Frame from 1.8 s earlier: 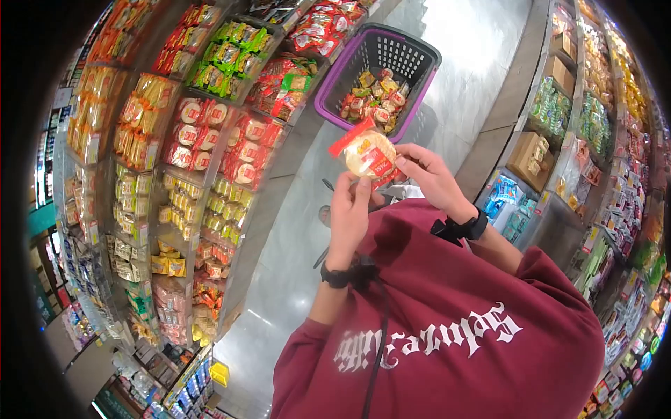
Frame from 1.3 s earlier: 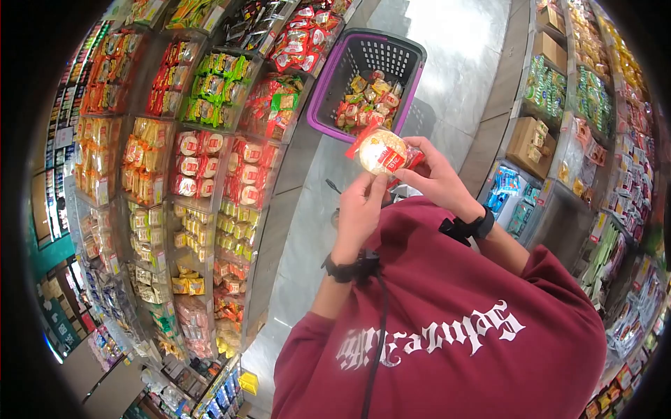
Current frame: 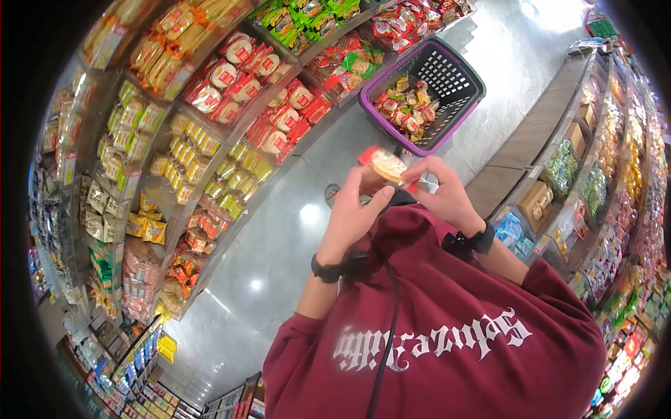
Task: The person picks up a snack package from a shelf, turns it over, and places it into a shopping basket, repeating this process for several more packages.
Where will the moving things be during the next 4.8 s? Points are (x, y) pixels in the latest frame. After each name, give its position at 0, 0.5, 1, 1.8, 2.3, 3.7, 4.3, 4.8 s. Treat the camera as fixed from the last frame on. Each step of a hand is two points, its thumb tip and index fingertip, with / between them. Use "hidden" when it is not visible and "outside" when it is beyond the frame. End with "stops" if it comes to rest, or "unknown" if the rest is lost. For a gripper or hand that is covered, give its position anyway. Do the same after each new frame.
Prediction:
round rice cracker pack with red edges: (386, 166) (472, 99) (501, 92) hidden hidden hidden hidden hidden
round rice cracker pack with red edges: hidden hidden hidden hidden hidden (227, 73) (219, 72) (245, 134)
left hand: (387, 185)/(381, 171) (475, 109)/(459, 98) (499, 106)/(481, 92) (391, 176)/(390, 170) (300, 225)/(306, 222) (222, 75)/(219, 79) (212, 74)/(207, 78) (236, 144)/(241, 150)
right hand: (409, 190)/(407, 175) (489, 122)/(480, 110) (507, 112)/(501, 99) (399, 177)/(391, 165) (317, 239)/(305, 224) (231, 73)/(234, 61) (226, 73)/(227, 72) (250, 124)/(248, 118)

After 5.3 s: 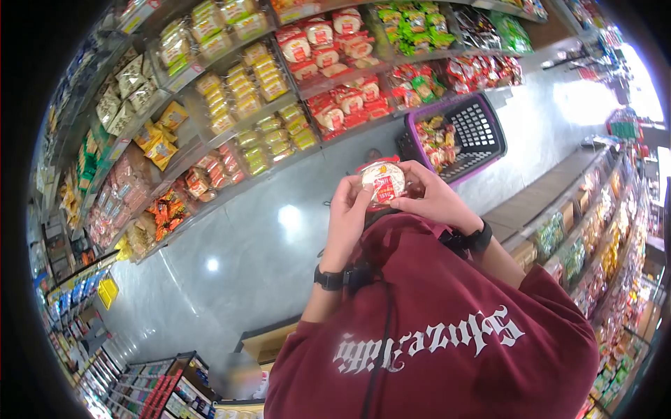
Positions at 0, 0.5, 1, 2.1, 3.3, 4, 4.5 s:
round rice cracker pack with red edges: (383, 182) (463, 212) (527, 240) (455, 222) (538, 160) (534, 148) hidden
left hand: (368, 185)/(371, 179) (456, 200)/(455, 197) (526, 226)/(522, 226) (453, 192)/(445, 205) (541, 150)/(532, 145) (538, 163)/(537, 157) (488, 176)/(488, 168)
right hand: (395, 203)/(392, 171) (466, 228)/(463, 204) (534, 227)/(531, 223) (475, 215)/(473, 214) (545, 152)/(540, 159) (541, 149)/(535, 145) (516, 160)/(512, 160)

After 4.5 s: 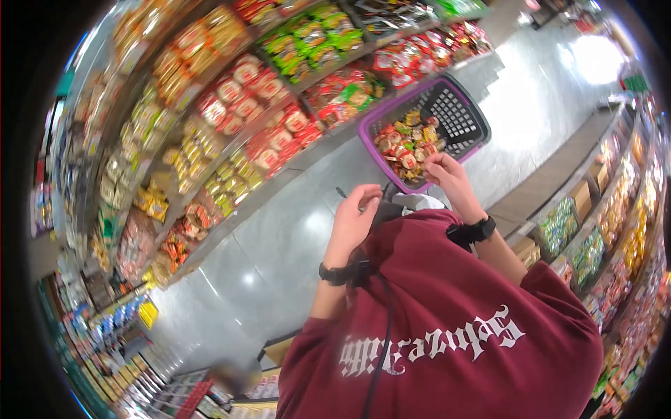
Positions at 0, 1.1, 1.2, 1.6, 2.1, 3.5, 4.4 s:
round rice cracker pack with red edges: hidden (240, 117) (240, 117) (243, 116) (247, 114) (253, 193) (439, 229)
left hand: (376, 200)/(378, 188) (263, 217)/(263, 211) (252, 191)/(250, 185) (245, 125)/(234, 109) (253, 129)/(246, 113) (251, 206)/(254, 193) (431, 218)/(419, 188)
right hand: (429, 165)/(426, 165) (271, 173)/(274, 170) (262, 149)/(263, 146) (256, 126)/(247, 112) (259, 125)/(253, 120) (271, 206)/(275, 183) (451, 206)/(452, 201)

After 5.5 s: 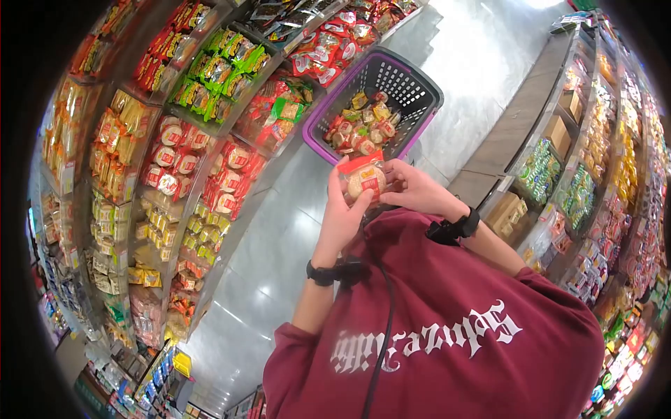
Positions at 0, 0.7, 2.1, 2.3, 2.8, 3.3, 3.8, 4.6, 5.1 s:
round rice cracker pack with red edges: (364, 180) (417, 110) hidden hidden hidden hidden hidden hidden hidden
round rice cracker pack with red edges: (210, 144) (210, 144) (210, 144) (210, 144) (210, 144) (206, 154) (203, 165) (178, 212) (225, 224)
left hand: (370, 190)/(348, 159) (428, 129)/(411, 119) (276, 289)/(277, 281) (260, 288)/(262, 280) (194, 242)/(196, 236) (179, 205)/(179, 197) (181, 249)/(182, 239) (174, 249)/(173, 233) (202, 242)/(204, 228)
right hand: (383, 193)/(378, 173) (444, 107)/(433, 98) (282, 261)/(280, 253) (253, 256)/(251, 248) (194, 179)/(188, 163) (197, 181)/(192, 174) (193, 196)/(192, 184) (161, 242)/(164, 220) (222, 241)/(218, 221)

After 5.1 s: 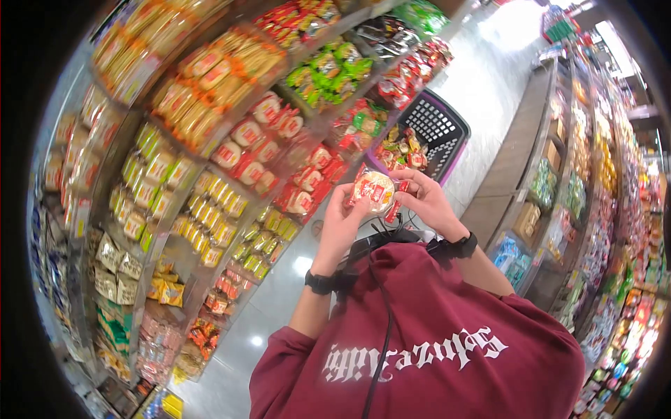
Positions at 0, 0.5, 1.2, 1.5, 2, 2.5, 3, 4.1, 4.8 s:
round rice cracker pack with red edges: (373, 192) (495, 208) (516, 165) (495, 148) (495, 146) (495, 141) hidden hidden hidden
left hand: (367, 198)/(362, 187) (499, 211)/(495, 211) (517, 167)/(512, 168) (505, 156)/(501, 156) (504, 152)/(500, 155) (515, 164)/(505, 161) (495, 217)/(485, 212) (383, 280)/(372, 280) (278, 168)/(264, 168)
right hand: (397, 196)/(390, 178) (517, 209)/(515, 198) (532, 177)/(528, 164) (510, 157)/(501, 144) (509, 145)/(498, 137) (510, 149)/(502, 148) (491, 199)/(482, 196) (377, 218)/(368, 219) (338, 117)/(334, 119)

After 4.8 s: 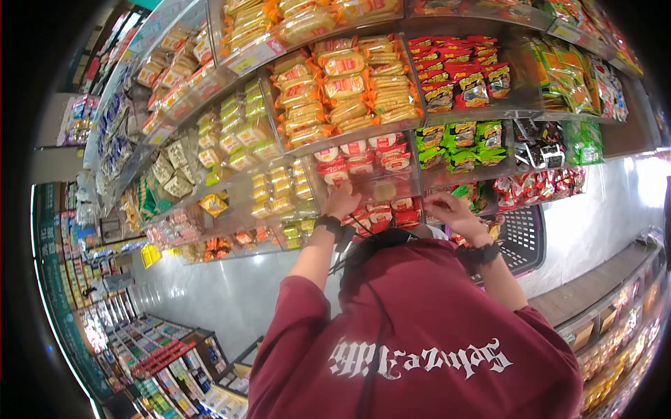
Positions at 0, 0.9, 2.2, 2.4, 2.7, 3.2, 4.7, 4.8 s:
round rice cracker pack with red edges: (340, 189) (340, 237) (483, 380) (491, 377) (510, 367) (527, 334) hidden hidden
left hand: (359, 194)/(349, 182) (342, 243)/(336, 229) (487, 372)/(491, 363) (497, 366)/(500, 359) (518, 351)/(519, 344) (518, 326)/(521, 316) (403, 355)/(401, 344) (381, 358)/(377, 348)
right hand: (428, 207)/(426, 203) (374, 282)/(385, 265) (482, 378)/(480, 375) (490, 378)/(488, 376) (509, 371)/(506, 370) (528, 343)/(528, 340) (451, 366)/(451, 357) (434, 368)/(434, 358)

